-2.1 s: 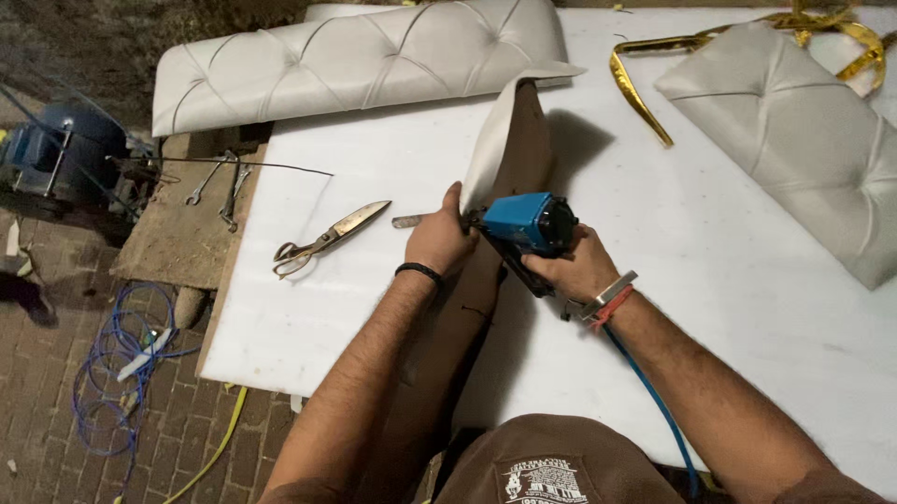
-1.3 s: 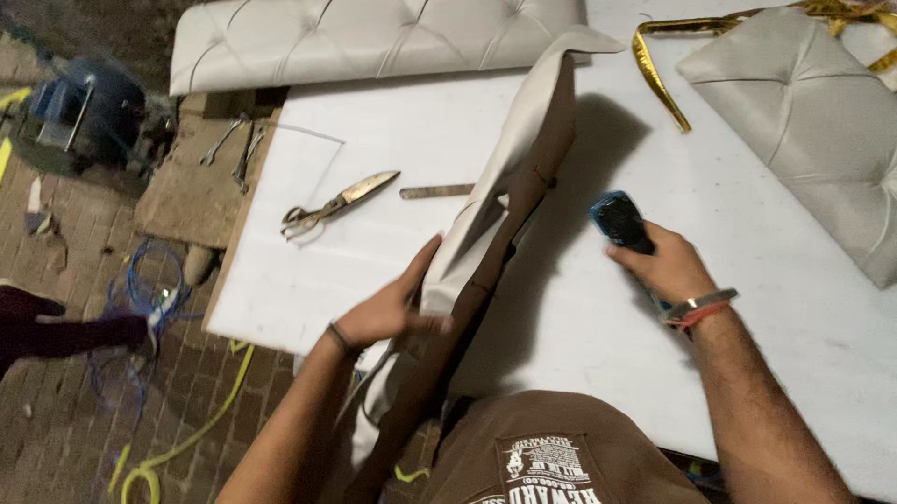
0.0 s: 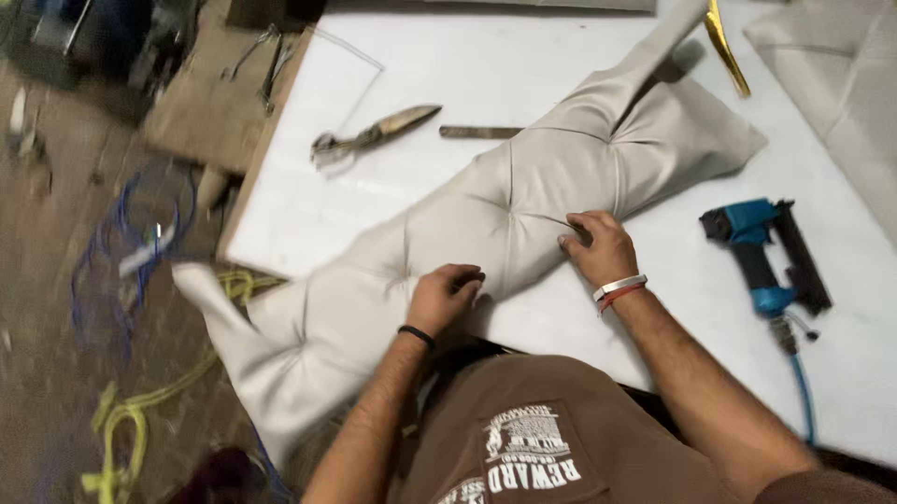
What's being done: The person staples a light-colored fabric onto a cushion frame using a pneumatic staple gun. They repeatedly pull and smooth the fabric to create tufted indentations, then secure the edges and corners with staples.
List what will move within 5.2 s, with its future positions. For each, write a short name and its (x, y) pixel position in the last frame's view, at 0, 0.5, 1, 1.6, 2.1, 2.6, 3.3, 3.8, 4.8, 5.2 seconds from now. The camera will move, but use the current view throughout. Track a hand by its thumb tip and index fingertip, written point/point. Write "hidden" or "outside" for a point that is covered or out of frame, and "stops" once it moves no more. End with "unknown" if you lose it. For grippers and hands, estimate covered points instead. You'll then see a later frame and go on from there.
long tufted cushion panel with loose fabric ends: (462, 249) (480, 242) (523, 247) (510, 232) (508, 239) (465, 223) (455, 232) (456, 252) (479, 242) (447, 256)
left hand: (477, 284)/(477, 272) (558, 231)/(560, 224) (611, 172)/(616, 170) (615, 169)/(621, 165) (608, 176)/(612, 172) (543, 247)/(546, 204) (475, 310)/(480, 239) (388, 253)/(382, 259) (553, 107)/(546, 102) (521, 149)/(516, 123)
right hand: (562, 240)/(570, 218) (584, 230)/(588, 226) (613, 182)/(622, 185) (612, 182)/(621, 183) (615, 186)/(621, 188) (594, 194)/(613, 165) (595, 156)/(644, 112) (577, 204)/(597, 178) (605, 205)/(622, 207) (596, 197)/(608, 196)

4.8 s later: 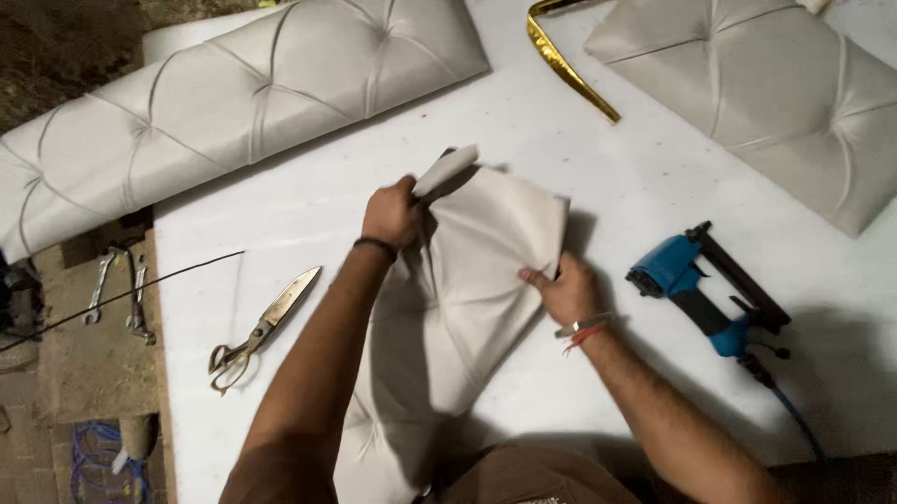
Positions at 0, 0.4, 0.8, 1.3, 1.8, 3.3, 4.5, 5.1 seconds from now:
long tufted cushion panel with loose fabric ends: (413, 371) (383, 417) (354, 428) (359, 424) (363, 426) (336, 438) (345, 433) (369, 376)
left hand: (426, 194)/(418, 189) (408, 272)/(390, 250) (457, 308)/(456, 297) (470, 316)/(467, 297) (503, 328)/(509, 291) (405, 451)/(403, 390) (377, 252)/(382, 240) (409, 212)/(391, 179)
right hand: (522, 273)/(541, 263) (509, 271)/(522, 258) (497, 325)/(499, 288) (518, 291)/(525, 272) (542, 291)/(544, 280) (515, 258)/(525, 245) (433, 203)/(428, 179) (418, 221)/(432, 188)

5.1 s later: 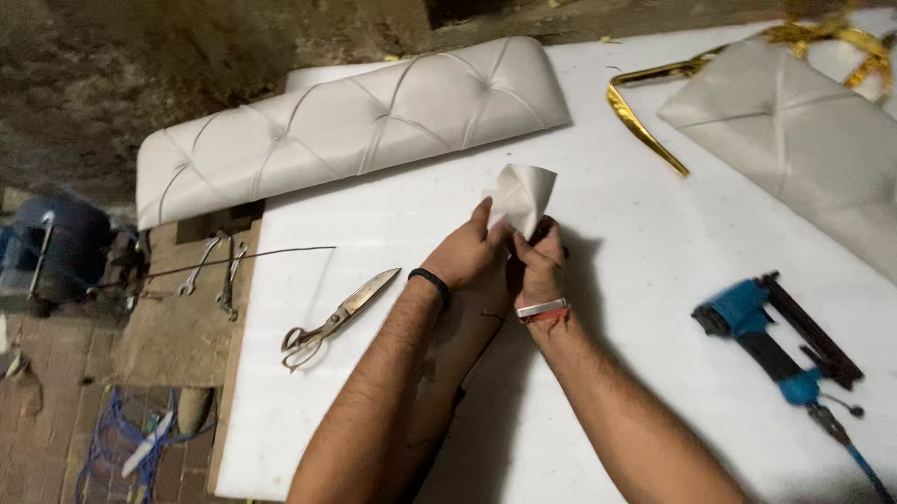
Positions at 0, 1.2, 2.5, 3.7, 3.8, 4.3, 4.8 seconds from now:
long tufted cushion panel with loose fabric ends: (442, 375) (437, 361) (443, 399) (543, 299) (546, 306) (560, 333) (559, 347)
blue pneumatic staple gun: (771, 336) (745, 353) (626, 286) (756, 353) stops
left hand: (502, 226)/(483, 200) (488, 238)/(477, 221) (503, 242)/(483, 209) (472, 399)/(436, 366) (487, 406)/(451, 369) (488, 482)/(496, 450) outside
right hand: (511, 233)/(525, 208) (698, 367)/(745, 322) (601, 308)/(613, 285) (589, 290)/(622, 249) (588, 335)/(591, 303) outside outside

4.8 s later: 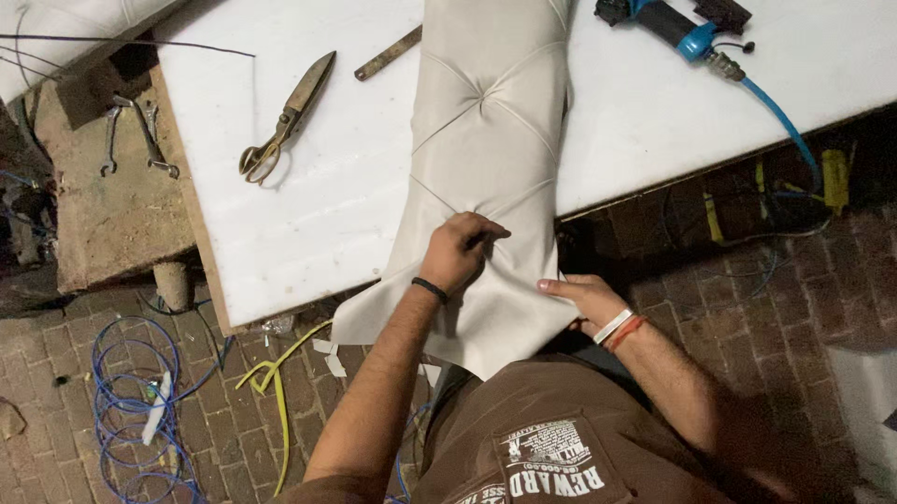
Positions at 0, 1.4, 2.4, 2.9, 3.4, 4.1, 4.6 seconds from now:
long tufted cushion panel with loose fabric ends: (491, 70) (490, 80) (486, 83) (498, 18) (411, 10) outside outside
blue pneumatic staple gun: (670, 14) (670, 14) (670, 14) (670, 14) (670, 14) outside (512, 146)
left hand: (488, 242)/(503, 231) (473, 260)/(486, 250) (492, 329)/(512, 280) (501, 270)/(459, 194) (370, 191)/(376, 170) (401, 216)/(343, 165) (399, 215)/(335, 160)
right hand: (542, 284)/(542, 294) (533, 296)/(535, 283) (534, 300)/(532, 287) (527, 219)/(507, 230) (409, 216)/(412, 231) (592, 34)/outside (507, 177)/(509, 159)

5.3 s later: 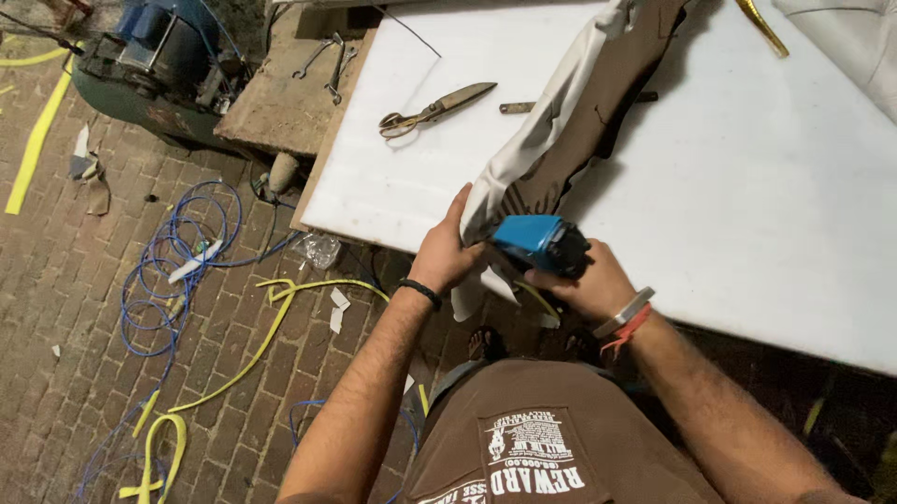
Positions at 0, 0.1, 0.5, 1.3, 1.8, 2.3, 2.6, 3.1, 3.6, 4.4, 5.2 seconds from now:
long tufted cushion panel with loose fabric ends: (589, 98) (590, 95) (649, 79) (738, 153) (793, 195) (730, 190) (760, 202) (637, 160) (640, 167) (650, 143) (643, 140)
blue pneumatic staple gun: (544, 249) (583, 230) (782, 212) (794, 254) stops
left hand: (480, 250)/(465, 183) (483, 250)/(463, 186) (510, 293)/(513, 216) (444, 218)/(386, 173) (613, 289)/(622, 256) (707, 305)/(691, 275) (759, 266)/(703, 241) (562, 177)/(553, 148) (556, 304)/(584, 290) (595, 278)/(612, 267) (619, 295)/(627, 281)
right hand: (529, 278)/(539, 258) (568, 261)/(581, 247) (730, 213)/(764, 194) (760, 206)/(765, 192) (671, 247)/(665, 239) (877, 315)/outside (860, 352)/(886, 356) (628, 345)/(650, 315) (593, 381)/(608, 372) (637, 313)/(625, 307) (624, 344)/(622, 340)

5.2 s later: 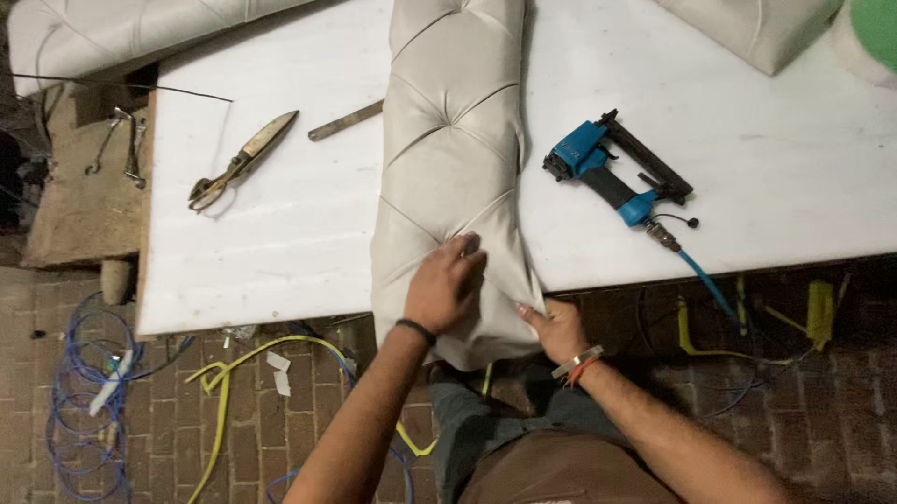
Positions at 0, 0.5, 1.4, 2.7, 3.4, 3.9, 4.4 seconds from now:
long tufted cushion panel with loose fabric ends: (453, 112) (453, 120) (449, 121) (315, 98) (318, 128) (321, 126) (312, 124)
blue pneumatic staple gun: (614, 165) (614, 165) (614, 165) (614, 165) (546, 154) (377, 292) (524, 171)
left hand: (480, 277)/(484, 259) (498, 312)/(509, 298) (462, 335)/(464, 271) (329, 288)/(286, 252) (344, 299)/(278, 252) (343, 301)/(279, 247) (325, 377)/(279, 320)
right hand: (521, 311)/(521, 306) (530, 320)/(526, 312) (498, 306)/(497, 320) (369, 285)/(378, 287) (548, 180)/(577, 140) (393, 299)/(394, 284) (526, 198)/(529, 169)

